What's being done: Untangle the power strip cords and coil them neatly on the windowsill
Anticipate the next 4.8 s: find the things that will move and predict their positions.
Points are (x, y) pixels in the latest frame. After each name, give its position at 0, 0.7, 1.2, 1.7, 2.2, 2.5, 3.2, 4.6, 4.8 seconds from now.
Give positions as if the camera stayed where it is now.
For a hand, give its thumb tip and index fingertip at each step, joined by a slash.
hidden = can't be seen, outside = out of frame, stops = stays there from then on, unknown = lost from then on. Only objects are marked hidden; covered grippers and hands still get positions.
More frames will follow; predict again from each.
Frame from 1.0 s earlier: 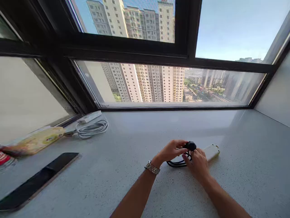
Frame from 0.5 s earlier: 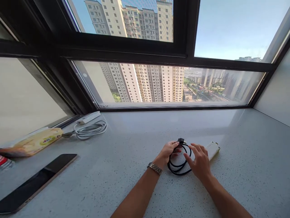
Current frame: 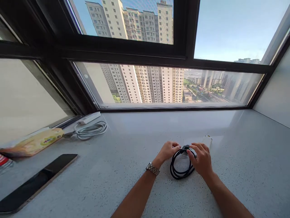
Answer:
cream power strip with black cord: (206, 144) (210, 146) (250, 146) stops
white power strip with grey cord: (90, 118) (90, 118) (90, 118) (92, 117) (135, 122) (198, 118) (228, 133) stops
left hand: (182, 146)/(182, 150) (165, 136)/(165, 138) (115, 137)/(110, 133) (124, 129)/(117, 134) (185, 141)/(181, 139) (201, 168)/(199, 163) (192, 139)/(197, 133) (198, 164)/(195, 143) (202, 149)/(199, 143)
right hand: (188, 150)/(188, 146) (183, 167)/(182, 151) (201, 148)/(200, 142) (190, 152)/(188, 151) (194, 148)/(192, 145) (205, 143)/(205, 139) (199, 148)/(199, 151) (215, 137)/(211, 140) (205, 142)/(202, 145)

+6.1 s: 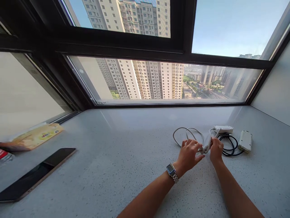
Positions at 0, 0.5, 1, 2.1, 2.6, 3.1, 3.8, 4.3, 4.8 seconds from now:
white power strip with grey cord: (223, 129) (223, 129) (221, 129) (208, 131) (219, 131) (227, 129) (238, 129) stops
left hand: (205, 157)/(203, 148) (197, 157)/(197, 154) (200, 160)/(198, 152) (131, 109)/(129, 113) (31, 129)/(36, 134) outside/(42, 127) (139, 109)/(142, 111) (115, 111)/(115, 116) (164, 120)/(157, 134)
right hand: (211, 135)/(212, 144) (226, 132)/(220, 139) unknown

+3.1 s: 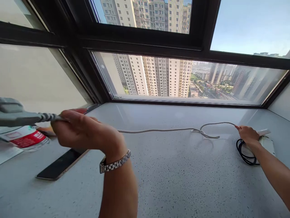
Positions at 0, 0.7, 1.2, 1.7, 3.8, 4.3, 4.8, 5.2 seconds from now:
white power strip with grey cord: (262, 133) (270, 134) (269, 134) (270, 133) (274, 129) (275, 129) (276, 129) (278, 128)
left hand: (56, 111)/(86, 115) (160, 105)/(162, 107) (138, 105)/(140, 110) (186, 117)/(176, 130) (57, 114)/(79, 123) (58, 117)/(83, 122) (47, 113)/(77, 121) (182, 112)/(176, 128)

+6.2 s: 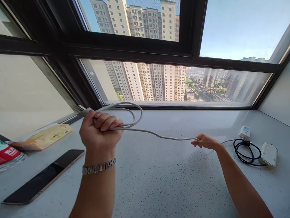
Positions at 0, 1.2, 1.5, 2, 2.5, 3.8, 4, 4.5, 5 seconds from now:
white power strip with grey cord: (245, 133) (237, 133) (231, 137) (210, 143) (211, 143) (168, 154) (167, 156) (166, 157) (178, 161)
left hand: (94, 112)/(95, 119) (177, 125)/(173, 136) (188, 135)/(182, 144) (137, 110)/(133, 121) (155, 122)/(154, 136) (196, 169)/(191, 161) (195, 173)/(195, 158) (189, 170)/(196, 157) (175, 164)/(178, 158)
right hand: (191, 144)/(197, 148) (205, 119)/(200, 128) (174, 145)/(173, 140) (177, 155)/(181, 157) (187, 131)/(190, 139) (189, 142)/(193, 144) (193, 136)/(196, 142) (201, 130)/(199, 137) (181, 148)/(181, 143)

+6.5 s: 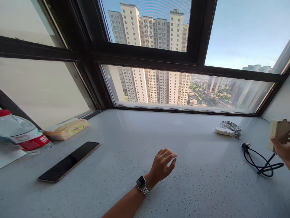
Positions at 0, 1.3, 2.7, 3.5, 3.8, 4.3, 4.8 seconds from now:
cream power strip with black cord: (279, 136) (97, 123) (157, 132) (162, 138) stops
left hand: (174, 159)/(177, 158) (84, 117)/(112, 114) (161, 129)/(161, 131) (198, 163)/(201, 153) (194, 158)/(198, 155) (199, 169)/(202, 155) (199, 152)/(197, 150)
right hand: (273, 134)/(283, 123) (200, 159)/(200, 154) (218, 142)/(222, 147) (218, 141)/(216, 146) (220, 141)/(218, 146) (220, 141)/(221, 148) (222, 141)/(223, 149)

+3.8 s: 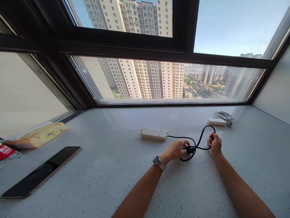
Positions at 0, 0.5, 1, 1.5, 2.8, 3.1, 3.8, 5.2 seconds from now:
cream power strip with black cord: (154, 134) (154, 134) (155, 134) (155, 135) (158, 129) (153, 130) (166, 135) (177, 138)
left hand: (188, 151)/(191, 148) (191, 162)/(195, 148) (192, 145)/(190, 143) (165, 122)/(162, 117) (128, 110)/(147, 117) (36, 105)/(61, 130) (139, 106)/(134, 114) (112, 102)/(113, 119)
right hand: (213, 132)/(211, 137) (213, 132)/(214, 139) (215, 132)/(215, 139) (212, 132)/(210, 138) (150, 158)/(164, 150) (177, 141)/(181, 144) (213, 108)/(214, 114) (191, 122)/(196, 127)

